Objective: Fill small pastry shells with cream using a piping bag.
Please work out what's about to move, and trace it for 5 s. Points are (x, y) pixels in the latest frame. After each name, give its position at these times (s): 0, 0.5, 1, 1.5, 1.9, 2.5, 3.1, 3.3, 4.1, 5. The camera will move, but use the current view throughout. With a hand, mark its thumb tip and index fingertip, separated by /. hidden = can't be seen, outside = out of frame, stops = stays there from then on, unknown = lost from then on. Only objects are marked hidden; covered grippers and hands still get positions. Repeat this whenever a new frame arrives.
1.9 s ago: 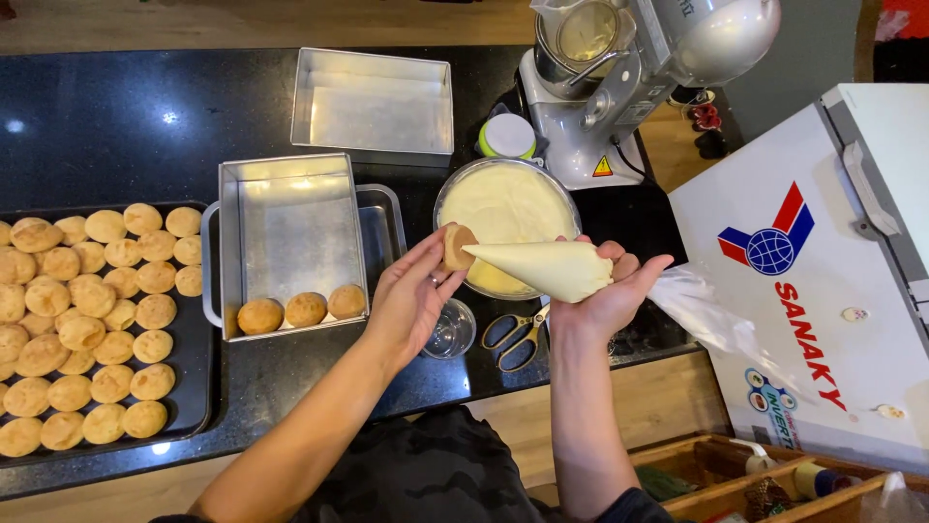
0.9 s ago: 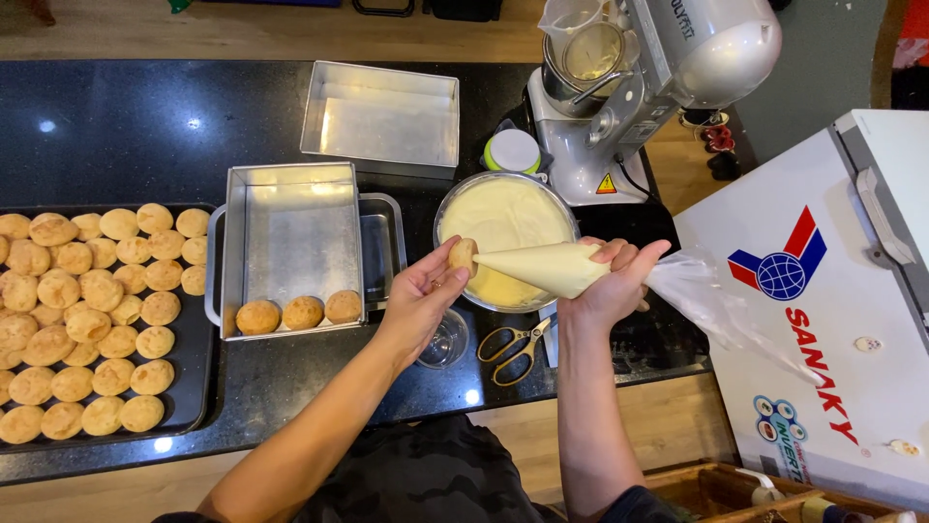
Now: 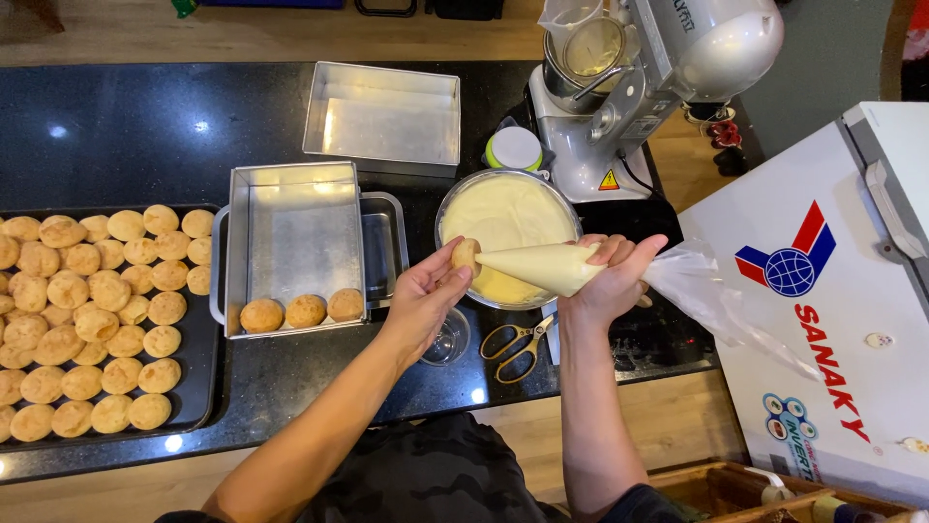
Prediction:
cream-filled piping bag: (573, 267) (579, 273) (589, 280) (605, 290) (610, 298) (640, 318) (640, 320) (639, 320) (617, 309) (570, 270)
golden pastry shell: (466, 257) (472, 258) (485, 259) (506, 259) (510, 264) (519, 286) (514, 275) (520, 289) (333, 248) (330, 277)
left hand: (465, 272)/(464, 238) (471, 272)/(469, 239) (487, 271)/(484, 242) (512, 273)/(506, 245) (515, 275)/(512, 254) (521, 301)/(524, 273) (523, 287)/(509, 265) (523, 299)/(521, 278) (343, 253)/(332, 240) (188, 278)/(173, 266)
right hand: (669, 243)/(613, 274) (675, 249)/(623, 282) (678, 263)/(628, 291) (688, 283)/(641, 303) (687, 296)/(645, 313) (718, 328)/(676, 338) (715, 327)/(675, 338) (714, 326)/(675, 338) (696, 310)/(655, 324) (634, 255)/(605, 285)

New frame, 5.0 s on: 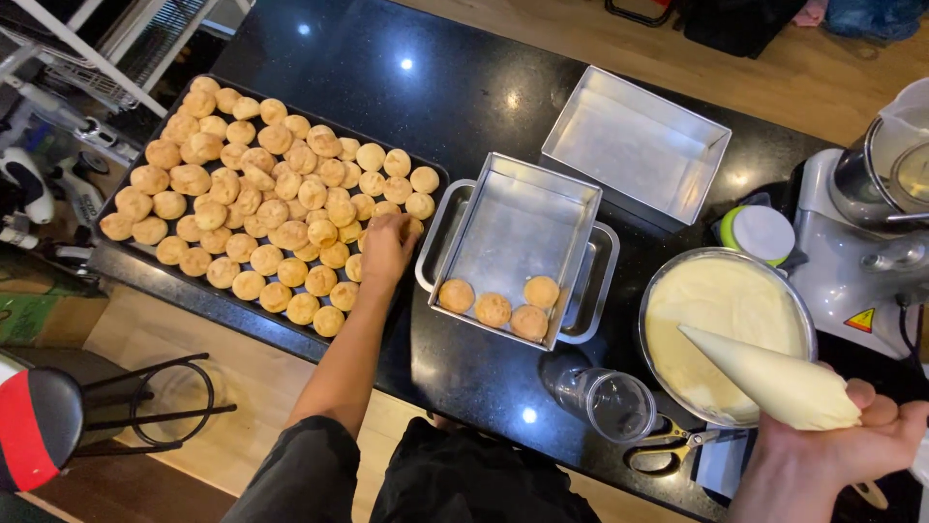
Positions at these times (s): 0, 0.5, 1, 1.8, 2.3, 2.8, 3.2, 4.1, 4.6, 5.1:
cream-filled piping bag: (806, 394) (784, 369) (780, 358) (855, 392) (856, 398) (862, 405) (863, 410) (854, 425) (874, 461) (836, 448)
golden pastry shell: (411, 228) (407, 221) (610, 285) (692, 317) (705, 324) (708, 327) (707, 332) (714, 344) (725, 354) (739, 361)
left hand: (414, 230)/(407, 216) (407, 220)/(400, 217) (591, 289)/(605, 267) (696, 336)/(700, 298) (709, 343)/(713, 306) (711, 346)/(714, 310) (709, 351)/(711, 314) (720, 354)/(719, 328) (728, 356)/(730, 340) (741, 360)/(743, 349)
right hand: (915, 422)/(855, 436) (903, 381)/(847, 399) outside/(854, 394) outside outside outside outside outside/(928, 469) outside outside/(891, 496)

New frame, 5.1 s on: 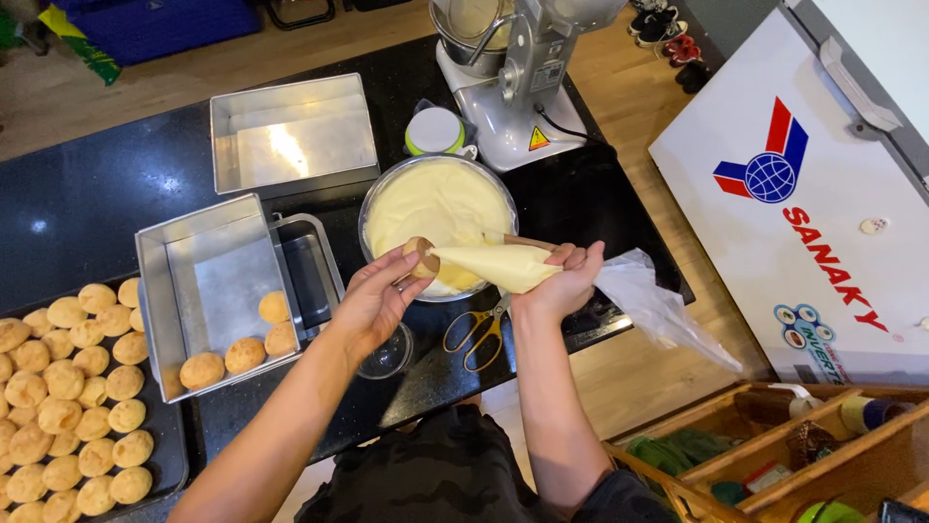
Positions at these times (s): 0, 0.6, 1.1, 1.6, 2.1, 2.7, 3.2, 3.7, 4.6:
cream-filled piping bag: (528, 267) (543, 295) (527, 272) (516, 251) (494, 237) (464, 225) (387, 231) (332, 250) (341, 263)
golden pastry shell: (421, 257) (195, 277) (237, 307) (220, 320) stops
golden pastry shell: (125, 382) (125, 382) (125, 382) (119, 341) (104, 364) (112, 363) (106, 374) stops
golden pastry shell: (126, 415) (126, 415) (126, 415) hidden hidden hidden (110, 400) (106, 362) (239, 303)
left hand: (410, 257)/(420, 246) (206, 282)/(198, 264) (234, 309)/(234, 296) (125, 336)/(109, 327) (142, 357)/(87, 348) (131, 359)/(88, 359) (131, 390)/(106, 391) (116, 369)/(108, 356) (245, 319)/(246, 280)
right hand: (602, 245)/(574, 275) (624, 281)/(585, 300) (610, 250)/(577, 283) (579, 225)/(556, 262) (540, 200)/(533, 246) (515, 184)/(496, 226) (423, 176)/(387, 209) (386, 195)/(342, 235) (394, 179)/(388, 246)

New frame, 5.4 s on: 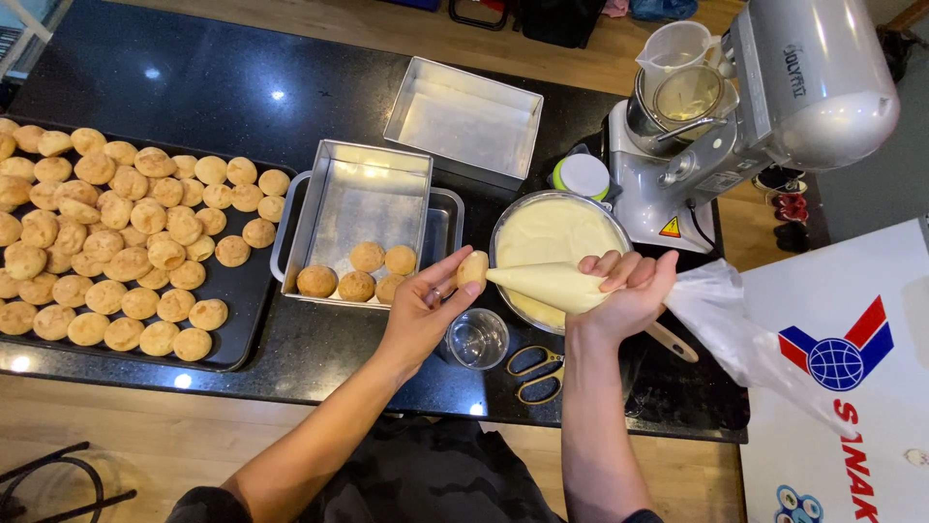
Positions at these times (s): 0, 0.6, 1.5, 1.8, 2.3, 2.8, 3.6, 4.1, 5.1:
cream-filled piping bag: (582, 288) (605, 331) (640, 331) (646, 349) (657, 383) (660, 383) (621, 359) (640, 368) (644, 328)
golden pastry shell: (472, 272) (512, 288) (526, 297) (525, 288) (535, 314) (531, 321) (310, 247) stops
left hand: (477, 288)/(472, 248) (529, 303)/(525, 264) (559, 315)/(551, 276) (555, 304)/(553, 281) (559, 333)/(577, 305) (557, 346)/(570, 318) (306, 261)/(330, 242) (455, 238)/(473, 205) (536, 288)/(542, 242)
right hand: (679, 257)/(637, 294) (687, 325)/(648, 348) (726, 343)/(685, 357) (730, 358)/(679, 369) (742, 411)/(693, 416) (747, 413)/(695, 416) (707, 375)/(659, 387) (732, 387)/(683, 398) (709, 304)/(679, 319)

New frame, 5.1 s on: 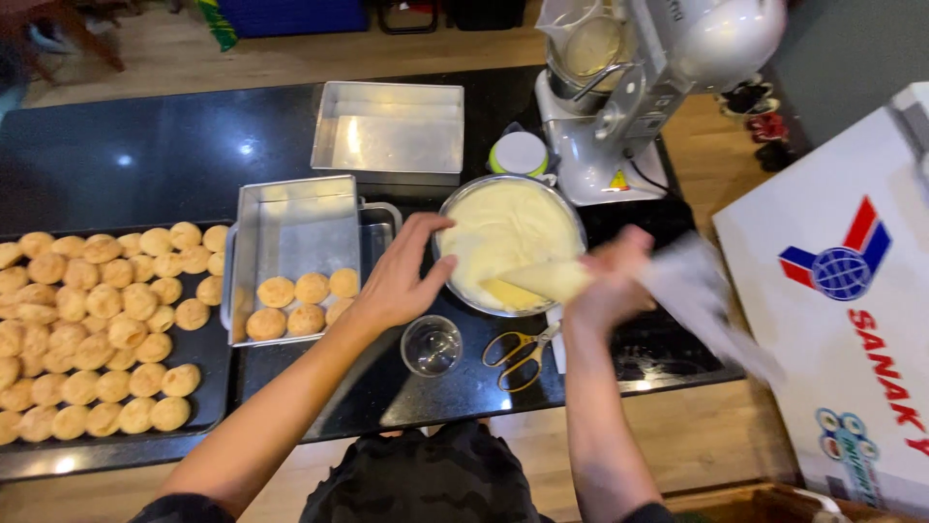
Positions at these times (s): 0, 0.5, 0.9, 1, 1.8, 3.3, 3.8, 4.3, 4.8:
cream-filled piping bag: (576, 280) (488, 216) (527, 197) (492, 219) (549, 235) (531, 258) (533, 259) (542, 261) (545, 265)
golden pastry shell: (170, 414) (170, 414) (170, 414) (170, 414) (140, 411) (424, 248) (436, 255) (450, 256) (454, 256)
left hand: (453, 268)/(448, 221) (493, 139)/(531, 162) (540, 176)/(572, 186) (538, 205)/(559, 199) (145, 400)/(112, 410) (397, 247)/(413, 225) (425, 262)/(431, 232) (443, 265)/(447, 237) (449, 265)/(452, 238)
right hand: (631, 240)/(607, 262) (497, 193)/(486, 178) (557, 182)/(556, 181) (543, 174)/(534, 158) (600, 200)/(557, 209) (605, 239)/(555, 260) (620, 230)/(562, 263) (610, 227)/(573, 264) (607, 229)/(572, 266)

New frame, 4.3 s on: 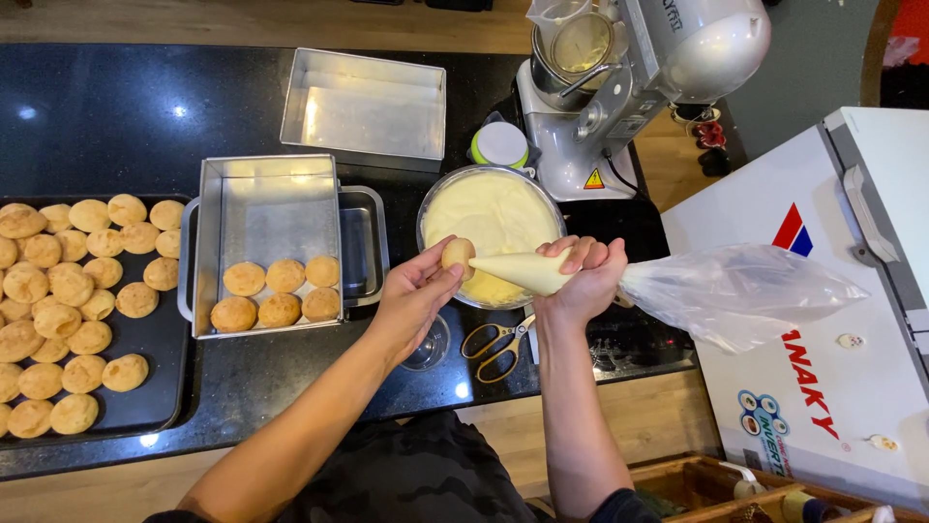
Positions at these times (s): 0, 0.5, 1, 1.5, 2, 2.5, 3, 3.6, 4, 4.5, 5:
cream-filled piping bag: (556, 272) (556, 275) (562, 282) (598, 303) (598, 313) (578, 295) (580, 273) (527, 250) (478, 250) (438, 247) (465, 254)
golden pastry shell: (457, 259) (462, 258) (467, 263) (479, 271) (485, 317) (287, 217) (307, 235) stops
golden pastry shell: (125, 372) (125, 372) (125, 372) (125, 372) (125, 372) (125, 372) (125, 372) (109, 362) (120, 324) (315, 261) (359, 256)
left hand: (456, 270)/(457, 239) (461, 269)/(461, 240) (469, 271)/(468, 246) (486, 285)/(484, 257) (474, 335)/(491, 305) (310, 217)/(287, 210) (253, 236)/(239, 227) (113, 359)/(98, 358) (112, 326)/(110, 327) (283, 266)/(306, 239) (348, 271)/(352, 234)
right hand: (624, 243)/(588, 277) (619, 244)/(584, 277) (627, 260)/(595, 283) (664, 296)/(631, 314) (669, 308)/(637, 324) (648, 283)/(617, 304) (634, 261)/(609, 284) (583, 226)/(558, 251) (539, 213)/(508, 242) (513, 200)/(473, 242) (545, 198)/(509, 253)

